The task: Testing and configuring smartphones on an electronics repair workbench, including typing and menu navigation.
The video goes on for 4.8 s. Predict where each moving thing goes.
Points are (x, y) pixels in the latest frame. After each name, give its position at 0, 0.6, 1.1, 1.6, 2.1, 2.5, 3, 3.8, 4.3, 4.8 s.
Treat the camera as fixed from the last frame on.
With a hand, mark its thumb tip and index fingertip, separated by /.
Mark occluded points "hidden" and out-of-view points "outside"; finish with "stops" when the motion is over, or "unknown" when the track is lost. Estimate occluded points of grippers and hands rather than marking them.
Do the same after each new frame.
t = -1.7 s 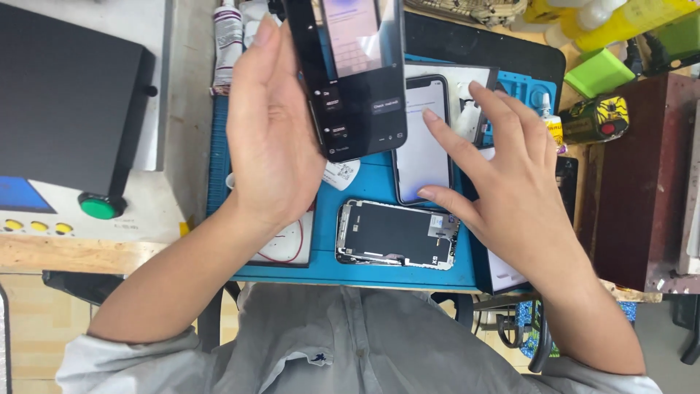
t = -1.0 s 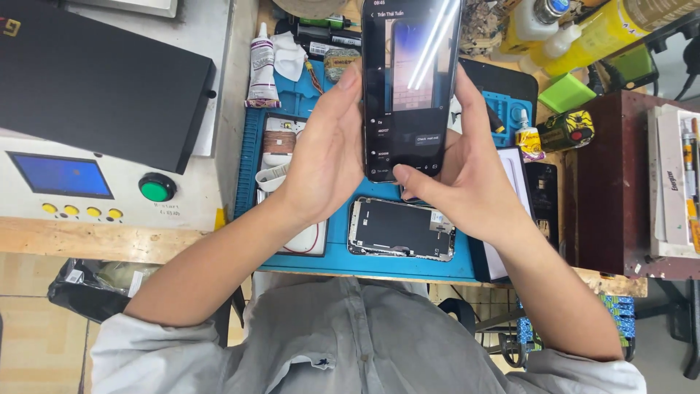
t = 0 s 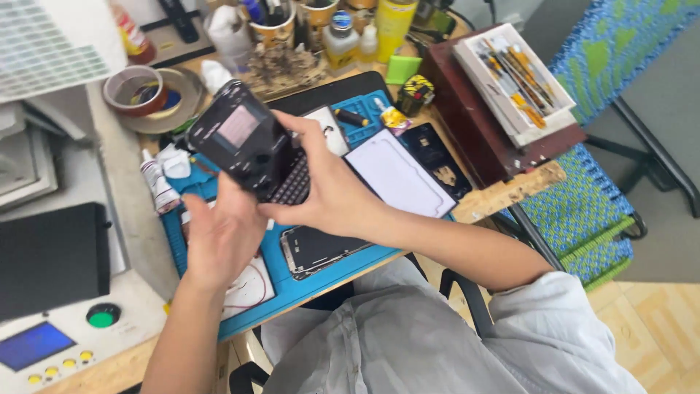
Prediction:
large black smartphone: (252, 148) (443, 146) (392, 168) (399, 187) stops
cased smartphone with white screen: (308, 190) (308, 190) (308, 190) (308, 190) (291, 169) (284, 138) (288, 122) (309, 118) (313, 120) (300, 115)
left hand: (190, 197)/(259, 134) (250, 164)/(232, 129) (247, 159)/(219, 128) (234, 158)/(191, 127) (252, 168)/(207, 127) (328, 192)/(265, 103) (342, 180)/(273, 96) (336, 196)/(274, 127) (337, 200)/(279, 131) (333, 196)/(268, 126)
right hand: (264, 210)/(280, 115) (431, 179)/(444, 132) (388, 199)/(415, 150) (300, 195)/(317, 122) (293, 183)/(315, 104) (280, 150)/(291, 86) (329, 100)/(297, 84) (333, 123)/(328, 86) (334, 124)/(333, 90) (332, 139)/(317, 90)

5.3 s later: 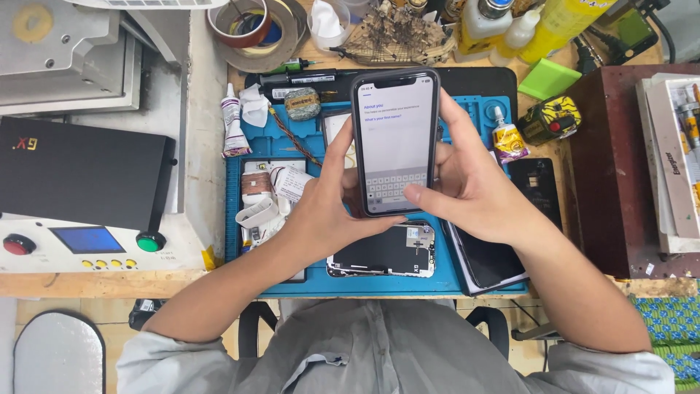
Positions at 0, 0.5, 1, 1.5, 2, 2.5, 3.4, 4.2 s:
right hand: (407, 188)/(426, 83) (395, 199)/(430, 82) (394, 198)/(435, 83) (407, 177)/(431, 81) (406, 177)/(431, 82) (407, 185)/(430, 80) (404, 185)/(428, 80) (399, 184)/(429, 83)

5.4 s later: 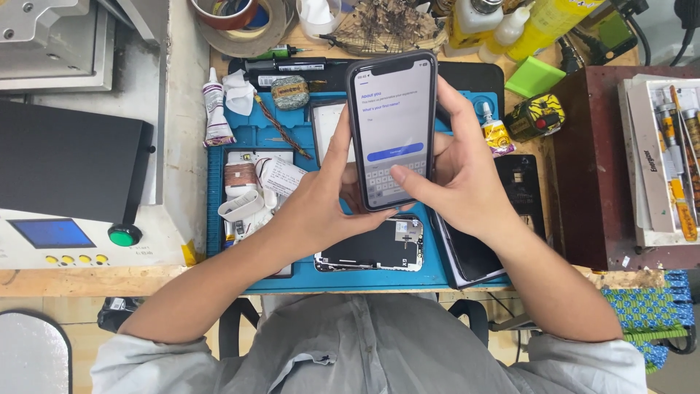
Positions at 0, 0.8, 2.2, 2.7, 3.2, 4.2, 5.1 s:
right hand: (398, 168)/(429, 76) (387, 179)/(423, 80) (418, 190)/(434, 74) (406, 174)/(428, 75) (409, 161)/(429, 79) (385, 179)/(425, 81) (395, 184)/(430, 76)

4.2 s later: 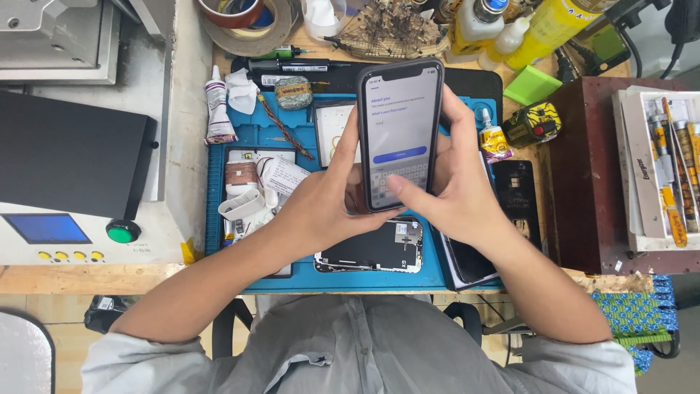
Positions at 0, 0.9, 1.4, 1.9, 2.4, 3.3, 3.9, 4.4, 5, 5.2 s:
right hand: (392, 178)/(433, 84) (401, 183)/(438, 79) (407, 171)/(438, 81) (383, 191)/(440, 89) (400, 182)/(440, 85) (408, 173)/(437, 80) (403, 176)/(439, 84) (402, 175)/(437, 85) (414, 175)/(438, 80) (423, 185)/(440, 78)

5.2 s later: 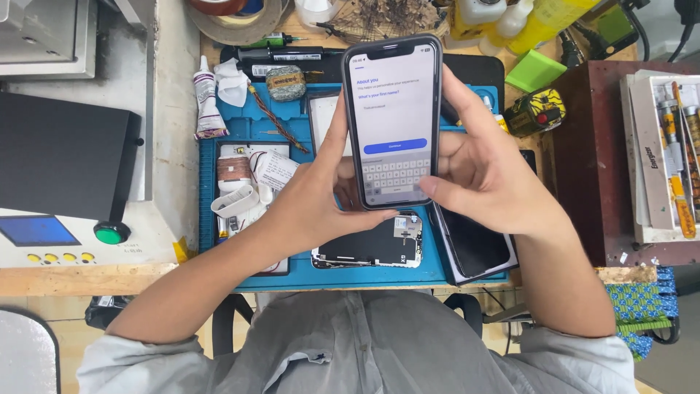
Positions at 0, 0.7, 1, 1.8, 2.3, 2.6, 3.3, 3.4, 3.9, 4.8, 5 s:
cased smartphone with white screen: (392, 123) (392, 122) (394, 126) (396, 128) (396, 127) (395, 128) (400, 135) stops
left hand: (391, 217)/(341, 89) (391, 215)/(340, 89) (391, 216)/(342, 93) (390, 215)/(344, 97) (390, 216)/(345, 96) (390, 217)/(345, 97) (392, 221)/(352, 104) stops
right hand: (421, 181)/(438, 66) (411, 177)/(435, 67) (412, 167)/(440, 70) (422, 165)/(443, 73) (422, 165)/(442, 74) (422, 166)/(444, 74) (429, 159)/(442, 83) (429, 160)/(442, 85) stops

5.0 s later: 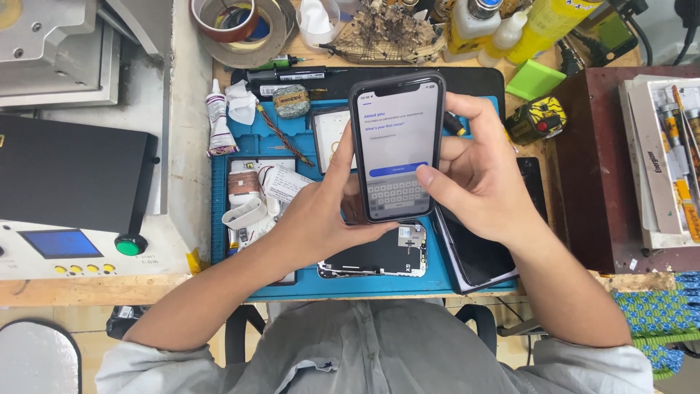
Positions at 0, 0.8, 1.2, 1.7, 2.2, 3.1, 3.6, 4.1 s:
cased smartphone with white screen: (397, 147) (397, 146) (397, 147) (397, 147) (397, 147) (397, 147) (392, 142) (374, 129)
left hand: (393, 229)/(352, 117) (393, 229)/(352, 117) (393, 228)/(352, 116) (392, 230)/(352, 117) (392, 229)/(352, 117) (393, 227)/(351, 116) (392, 226)/(347, 110) (379, 214)/(342, 105)
right hand: (423, 171)/(434, 103) (422, 171)/(434, 104) (422, 170)/(434, 103) (422, 170)/(433, 104) (422, 169)/(432, 103) (421, 168)/(431, 103) (412, 187)/(427, 90) (448, 186)/(454, 132)

